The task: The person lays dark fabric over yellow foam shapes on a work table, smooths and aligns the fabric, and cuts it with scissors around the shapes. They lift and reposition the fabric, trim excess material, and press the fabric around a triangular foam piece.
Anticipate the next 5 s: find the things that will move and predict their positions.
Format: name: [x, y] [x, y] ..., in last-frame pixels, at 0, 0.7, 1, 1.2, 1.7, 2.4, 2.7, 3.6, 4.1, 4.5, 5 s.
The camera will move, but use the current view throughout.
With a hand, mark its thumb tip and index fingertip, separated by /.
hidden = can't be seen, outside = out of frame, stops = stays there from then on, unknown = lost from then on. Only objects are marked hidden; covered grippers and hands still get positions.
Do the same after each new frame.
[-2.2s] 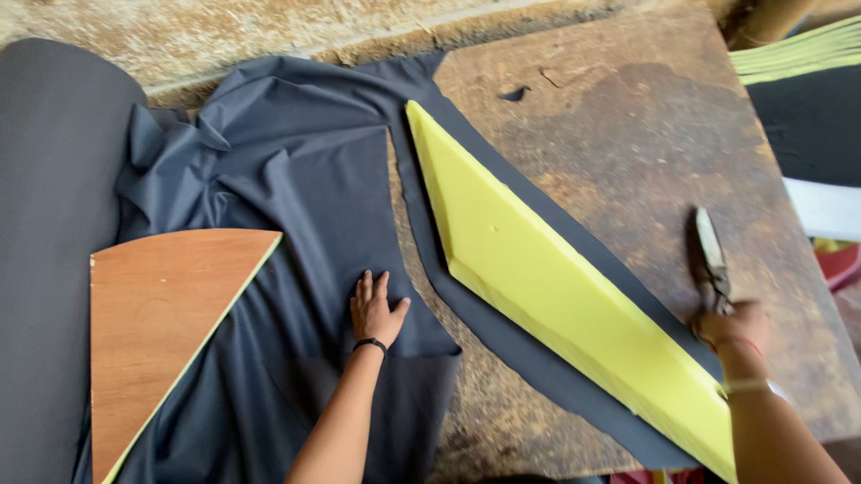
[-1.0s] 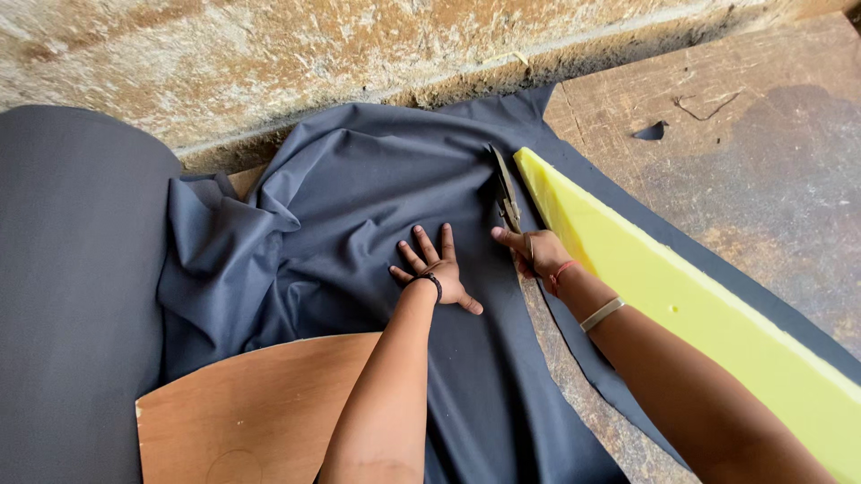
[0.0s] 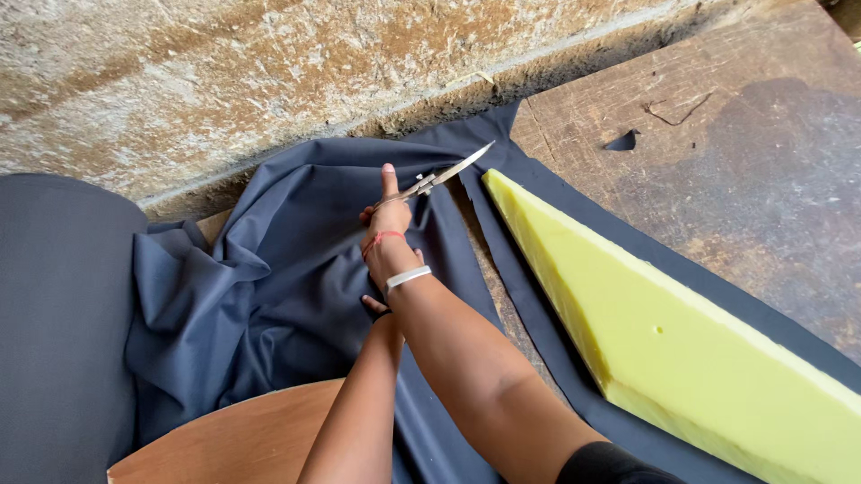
large metal scissors: [430, 183] [473, 158] [495, 150] [524, 147] [829, 294] [860, 260] [842, 253] [622, 198] [564, 177] [551, 173] [562, 169]
long tapered piece of dark fabric: [700, 278] [700, 278] [700, 278] [700, 278] [700, 278] [700, 278] [700, 278] [643, 254] [616, 240] [619, 244] [696, 472]
small dark fabric scrap: hidden hidden hidden hidden hidden hidden hidden hidden [532, 135] [534, 125] [547, 97]
left hand: [435, 313]/[413, 269] [450, 332]/[417, 256] [455, 344]/[412, 250] [454, 341]/[412, 247] [444, 313]/[429, 270] outside/[613, 458] [593, 447]/[585, 425] [499, 159]/[506, 140] [496, 145]/[498, 141] [493, 142]/[497, 136] [481, 140]/[483, 135]
right hand: [391, 163]/[381, 193] [435, 135]/[424, 161] [456, 133]/[453, 159] [496, 155]/[500, 173] [803, 331]/[811, 352] outside [852, 306]/outside [640, 240]/[671, 228] [572, 213]/[608, 203] [558, 210]/[591, 202] [581, 204]/[608, 211]

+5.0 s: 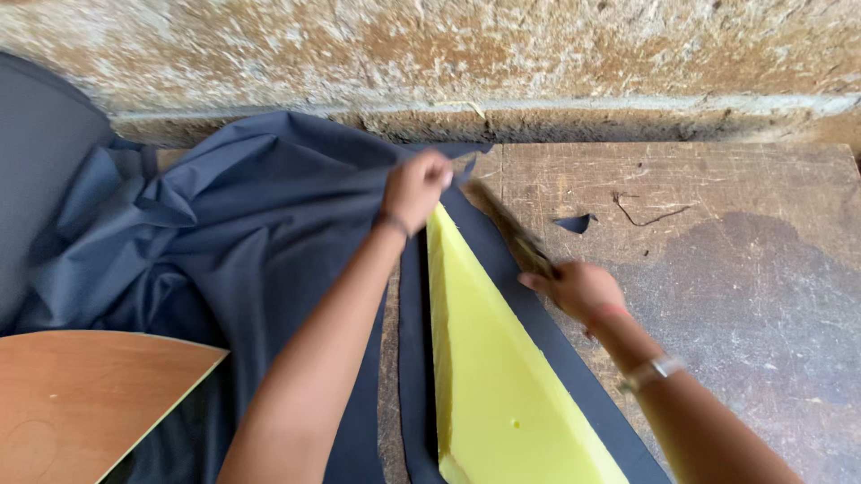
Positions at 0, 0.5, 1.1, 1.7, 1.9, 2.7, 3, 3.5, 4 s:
large metal scissors: [522, 238] [700, 363] stops
long tapered yellow foam panel: [511, 390] [511, 390] [545, 388] [530, 379] [518, 386] [768, 472] [666, 478] outside outside
long tapered piece of dark fabric: [558, 343] [558, 343] [558, 343] [558, 343] [558, 343] [488, 359] [608, 253] [459, 344] [584, 281]
small dark fabric scrap: [465, 171] [451, 428] outside outside stops
left hand: [447, 181]/[451, 176] outside outside outside outside outside outside outside unknown
right hand: [523, 281]/[553, 297] [736, 442]/[741, 441] outside outside outside outside outside outside outside

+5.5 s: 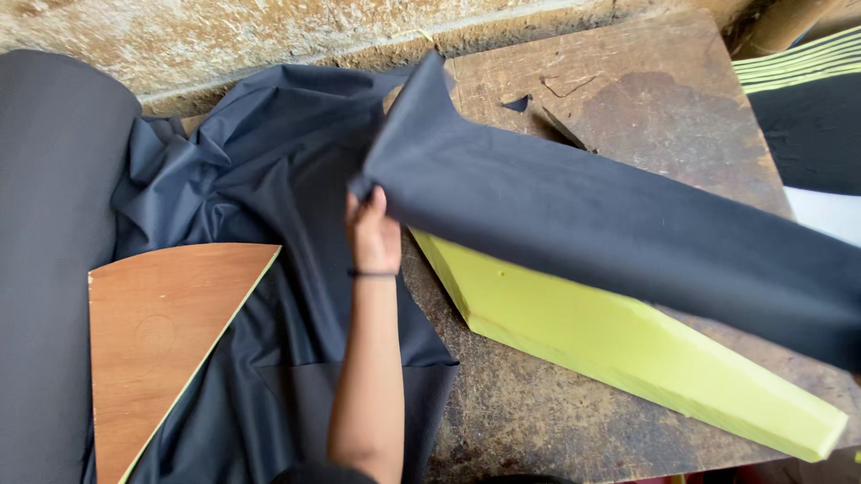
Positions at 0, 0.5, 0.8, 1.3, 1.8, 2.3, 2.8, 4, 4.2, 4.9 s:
long tapered piece of dark fabric: [612, 222] [585, 307] [569, 296] [536, 308] [535, 306] [596, 303] [569, 289] [563, 320] [557, 318] [516, 319]
left hand: [382, 193]/[374, 174] [442, 293]/[431, 289] [449, 303]/[435, 294] [445, 315]/[432, 303] [448, 322]/[433, 315] [420, 226]/[418, 223] [405, 182]/[405, 194] [368, 176]/[359, 173] [353, 176]/[337, 166] [575, 361]/[577, 316]
right hand: [838, 378]/[832, 370] [812, 377]/[810, 366] outside [839, 434]/[843, 422] [826, 437]/[852, 438] [536, 305]/[533, 276] [471, 277]/[471, 241] [488, 367]/[481, 355] [486, 365]/[476, 351] [765, 453]/[803, 461]

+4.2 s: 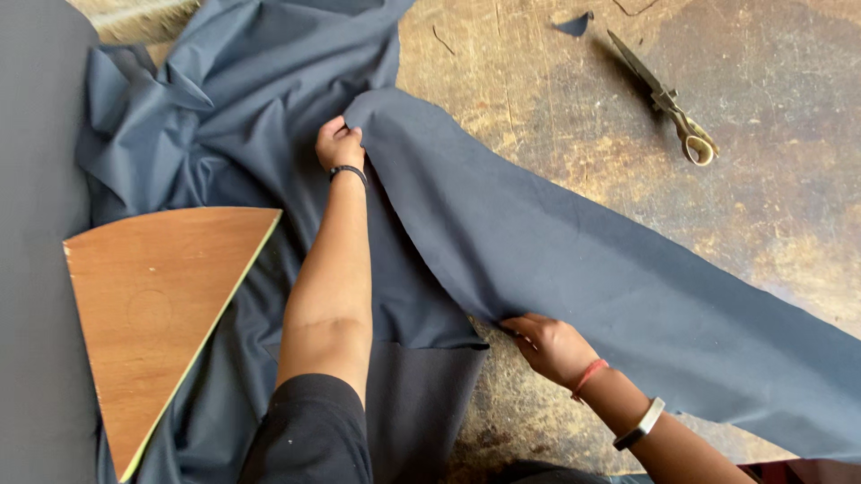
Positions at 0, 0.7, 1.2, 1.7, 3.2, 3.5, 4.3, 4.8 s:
long tapered piece of dark fabric: [592, 282] [565, 290] [599, 311] [590, 314] [587, 267] [472, 338] outside outside
left hand: [360, 116]/[341, 103] [616, 335]/[623, 286] [703, 374]/[714, 325] [699, 379]/[710, 329] [672, 365]/[653, 343] [590, 393]/[570, 359] outside outside
right hand: [517, 339]/[505, 323] [820, 435]/outside outside [838, 431]/[838, 436] [785, 385]/[799, 355] [693, 369]/[696, 322] outside outside

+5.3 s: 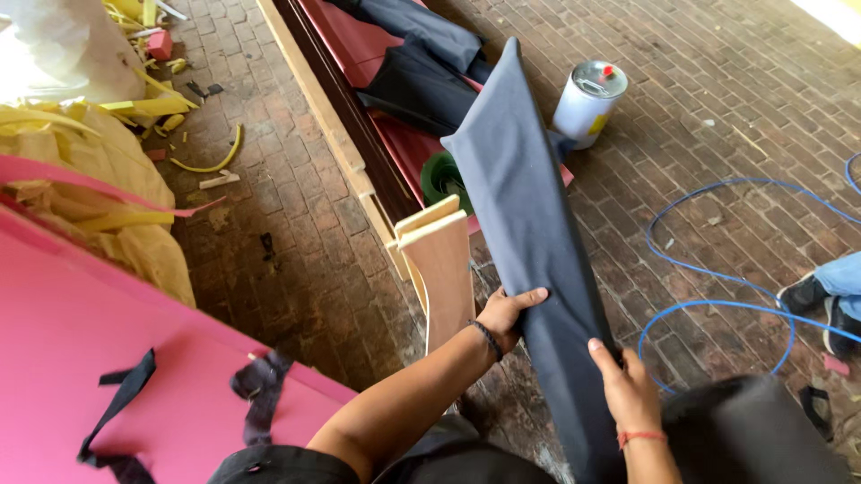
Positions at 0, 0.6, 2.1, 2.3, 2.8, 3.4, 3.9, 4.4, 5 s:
long tapered piece of dark fabric: [535, 249] [510, 127] hidden hidden hidden hidden hidden hidden hidden
left hand: [543, 290]/[537, 278] [518, 154]/[514, 154] [323, 325]/[307, 330] outside outside outside outside outside outside
right hand: [594, 340]/[602, 361] [568, 188]/[576, 206] [356, 231]/[350, 230] [343, 320]/[336, 321] outside outside outside unknown

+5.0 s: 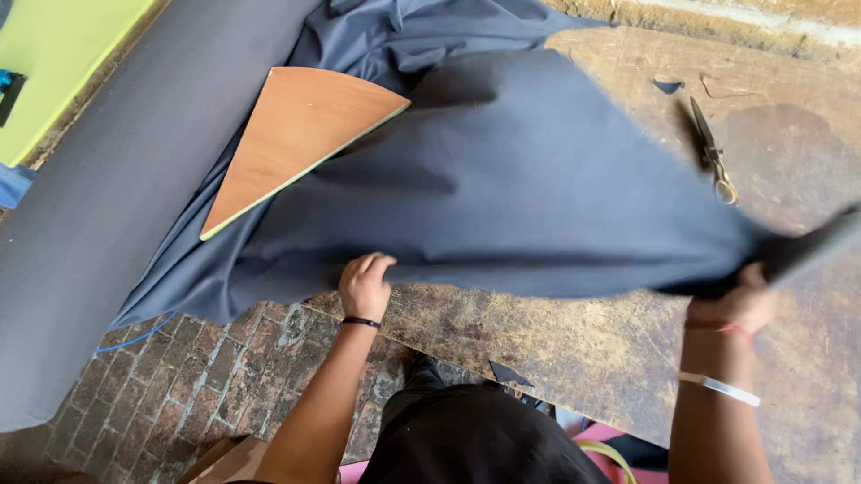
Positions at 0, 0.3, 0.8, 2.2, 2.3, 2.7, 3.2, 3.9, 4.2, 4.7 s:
triangular foam panel with plywood back: [293, 134] [293, 134] [293, 134] [311, 130] [308, 126] [369, 148] [561, 262] [523, 280] [526, 285] [475, 285]
large dark fabric sheet: [451, 181] [437, 213] [452, 231] [411, 142] [411, 142] [411, 142] [411, 142] [390, 216] [396, 214] [374, 198]
left hand: [377, 275]/[387, 262] [340, 305]/[347, 301] [334, 302]/[334, 299] [264, 210]/[228, 179] [259, 207]/[225, 177] [270, 213]/[269, 179] [407, 212]/[394, 181] [343, 243]/[326, 245] [351, 239]/[342, 243] [320, 226]/[307, 220]
right hand: [756, 254]/[754, 234] [685, 343]/[703, 341] [677, 358]/[717, 372] [344, 216]/[350, 204] [345, 203]/[351, 179] [406, 175]/[404, 154] [623, 284]/[634, 293] [573, 287]/[586, 282] [572, 287]/[586, 283] [554, 293]/[562, 286]

